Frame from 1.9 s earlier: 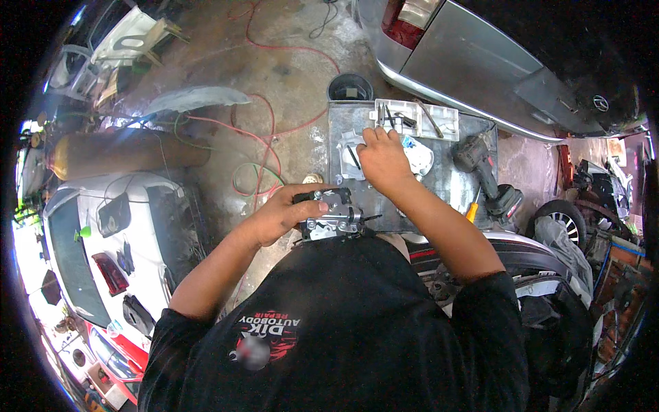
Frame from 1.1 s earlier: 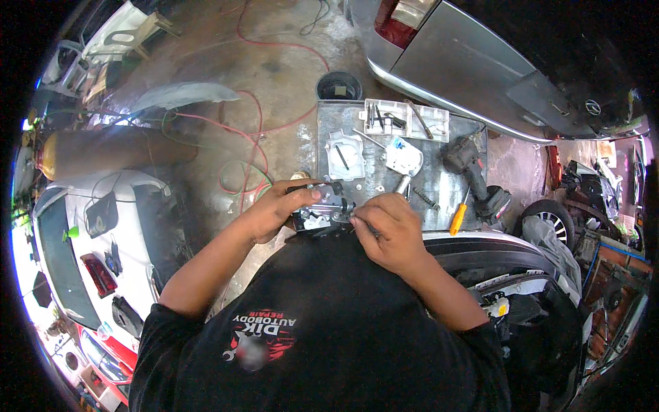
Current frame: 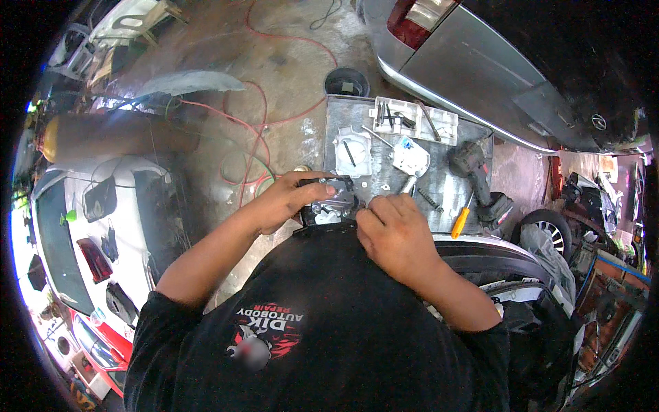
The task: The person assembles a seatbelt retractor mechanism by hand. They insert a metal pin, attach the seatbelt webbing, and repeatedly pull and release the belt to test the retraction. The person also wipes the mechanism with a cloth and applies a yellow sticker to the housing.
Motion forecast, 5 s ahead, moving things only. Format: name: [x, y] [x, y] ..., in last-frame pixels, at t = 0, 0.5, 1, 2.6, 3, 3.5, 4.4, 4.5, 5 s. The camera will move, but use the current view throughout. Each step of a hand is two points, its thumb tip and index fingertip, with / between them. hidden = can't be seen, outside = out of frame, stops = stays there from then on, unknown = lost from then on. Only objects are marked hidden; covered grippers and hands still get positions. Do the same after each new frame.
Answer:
metal seatbelt retractor mechanism: [328, 202] [332, 208] [344, 213] [302, 221] [305, 232] [310, 235] [303, 227] stops
left hand: [330, 189]/[333, 183] [338, 199]/[339, 187] [351, 209]/[348, 189] [298, 222]/[322, 197] [301, 236]/[328, 208] [305, 240]/[328, 212] [297, 232]/[320, 205] [297, 230]/[318, 204] [297, 226]/[317, 199]
right hand: [365, 228]/[366, 222] [365, 220]/[374, 219] [369, 226]/[377, 229] [322, 247]/[331, 249] [323, 263]/[332, 266] [326, 264]/[331, 270] [316, 254]/[325, 260] [316, 254]/[325, 260] [315, 248]/[325, 253]

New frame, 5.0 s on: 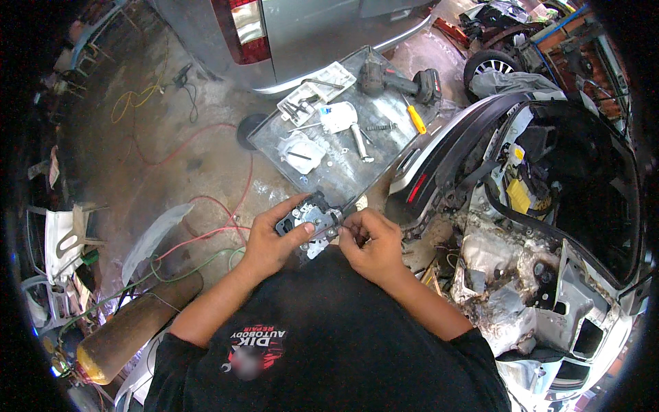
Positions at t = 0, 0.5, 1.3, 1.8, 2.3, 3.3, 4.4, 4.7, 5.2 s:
metal seatbelt retractor mechanism: [312, 224] [303, 223] [288, 229] [274, 241] [269, 240] [266, 247] [271, 238] [269, 241] [263, 245]
thin metal pin: [388, 127] [388, 127] [388, 127] [387, 129] [382, 129] [285, 232] [282, 234] [259, 237] hidden
left hand: [311, 228]/[306, 200] [301, 225]/[300, 198] [283, 230]/[284, 209] [267, 240]/[268, 220] [255, 241]/[258, 222] [259, 245]/[264, 223] [269, 239]/[271, 216] stops
right hand: [340, 231]/[349, 227] [331, 230]/[341, 227] [319, 180]/[325, 175] [391, 137]/[392, 131] [386, 137]/[388, 133] [312, 248]/[303, 240] [306, 242]/[309, 230] [287, 255]/[276, 243] [276, 258]/[279, 245]

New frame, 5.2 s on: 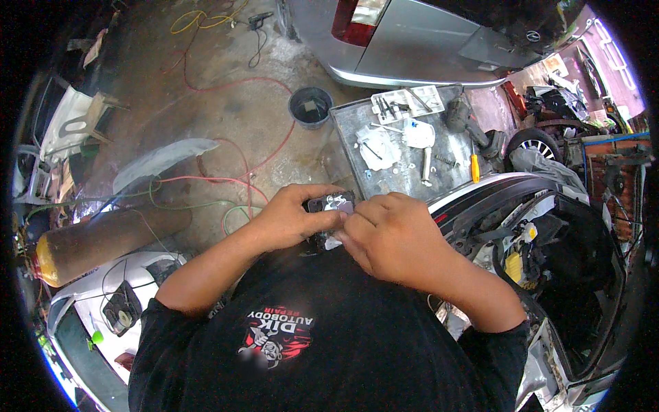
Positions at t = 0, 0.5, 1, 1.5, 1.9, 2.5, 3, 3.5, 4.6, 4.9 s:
metal seatbelt retractor mechanism: [329, 219] [328, 220] [323, 220] [311, 214] [300, 212] [298, 226] [318, 226] [324, 240] stops
white plastic cover with blue insert: [418, 134] [418, 134] [418, 134] [418, 134] [418, 134] [417, 133] [417, 150] [332, 238] stops
left hand: [339, 217]/[340, 198] [337, 219]/[341, 198] [331, 217]/[334, 196] [315, 213]/[315, 192] [294, 211]/[297, 192] [284, 231]/[299, 200] [289, 183]/[324, 201] [319, 197]/[351, 200] [310, 210]/[349, 201] [313, 225]/[342, 205]
right hand: [350, 239]/[358, 227] [350, 237]/[356, 223] [335, 238]/[345, 227] [337, 225]/[340, 217] [424, 159]/[424, 158] [413, 149]/[419, 119] [416, 186]/[425, 130] [349, 265]/[346, 199] [351, 269]/[344, 206] [337, 269]/[337, 201]

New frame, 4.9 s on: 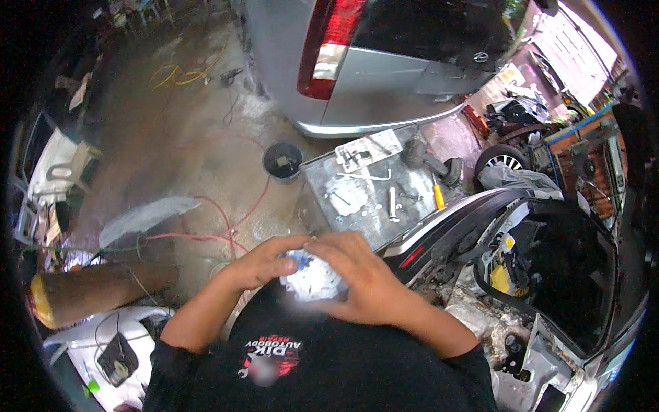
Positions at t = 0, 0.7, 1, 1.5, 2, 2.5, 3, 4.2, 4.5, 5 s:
metal seatbelt retractor mechanism: [304, 283] [297, 281] [300, 279] [303, 276] [305, 277] [307, 266] [320, 260] [323, 254] [323, 251] [324, 268]
white plastic cover with blue insert: [312, 276] [317, 268] [315, 264] [312, 264] [315, 263] [318, 252] [349, 219] [355, 211] [359, 236] [375, 227]
left hand: [293, 266]/[317, 249] [297, 269]/[313, 244] [295, 244]/[314, 243] [298, 259]/[321, 243] [294, 247]/[323, 243] [294, 229]/[323, 242] [300, 209]/[332, 237] [307, 202]/[338, 224] [306, 205]/[336, 229] [307, 245]/[340, 241]
right hand: [319, 301]/[310, 244] [308, 304]/[312, 231] [331, 299]/[324, 232] [306, 302]/[333, 225] [332, 290]/[332, 233] [335, 276]/[332, 224] [374, 206]/[350, 216] [385, 209]/[354, 205] [383, 262]/[355, 202] [435, 228]/[365, 192]

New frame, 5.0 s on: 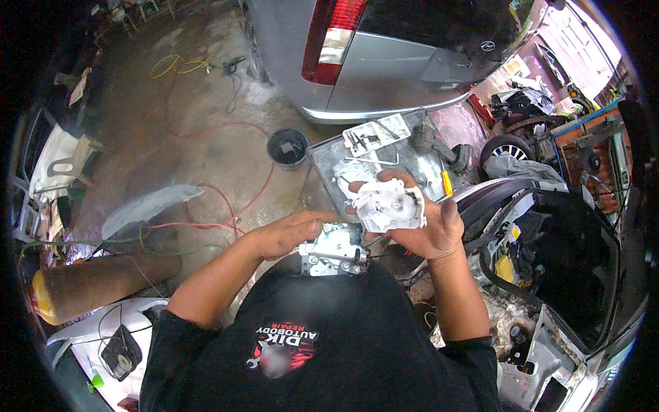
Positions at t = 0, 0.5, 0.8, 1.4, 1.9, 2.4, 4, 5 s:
metal seatbelt retractor mechanism: [335, 251] [324, 258] [323, 258] [326, 251] [324, 260] [321, 261] [330, 251] [326, 257]
white plastic cover with blue insert: [390, 206] [352, 250] [347, 239] [364, 241] [337, 256] [334, 255] [327, 258] [317, 258]
left hand: [317, 226]/[349, 224] [326, 229]/[344, 225] [328, 247]/[345, 230] [310, 214]/[343, 223] [317, 231]/[348, 227] [312, 232]/[349, 225] [320, 272]/[340, 229] [317, 279]/[326, 224]
right hand: [451, 209]/[377, 172] [364, 270]/[343, 202] [366, 275]/[356, 196] [380, 270]/[372, 213] [363, 276]/[343, 228] [357, 276]/[340, 225] [346, 262]/[346, 225] [375, 287]/[358, 236]

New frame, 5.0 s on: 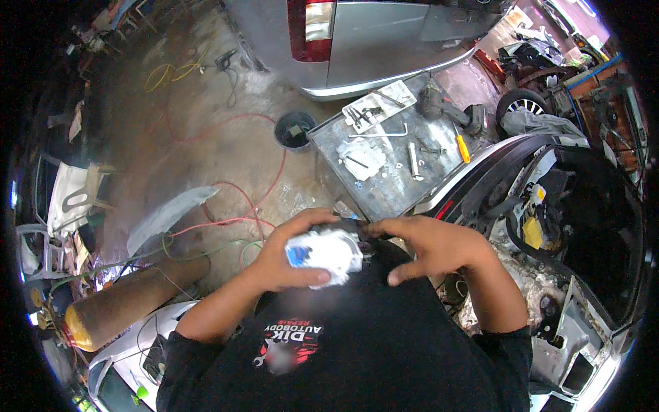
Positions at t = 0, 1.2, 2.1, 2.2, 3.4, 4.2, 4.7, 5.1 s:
metal seatbelt retractor mechanism: [335, 253] [275, 253] [271, 245] [272, 244] [233, 234] [240, 241] [245, 247] [252, 257]
white plastic cover with blue insert: [325, 255] [255, 241] [246, 229] [247, 228] [208, 216] [218, 231] [227, 243] [234, 255]
left hand: [327, 278]/[332, 216] [238, 262]/[254, 219] [250, 274]/[263, 213] [252, 276]/[263, 212] [214, 271]/[219, 201] [225, 285]/[220, 215] [238, 296]/[236, 219] [246, 308]/[236, 221]
right hand: [391, 278]/[369, 224] [356, 228]/[357, 219] [334, 235]/[342, 216] [332, 238]/[338, 219] [281, 227]/[295, 212] [293, 230]/[309, 215] [304, 231]/[316, 220] [323, 234]/[338, 223]

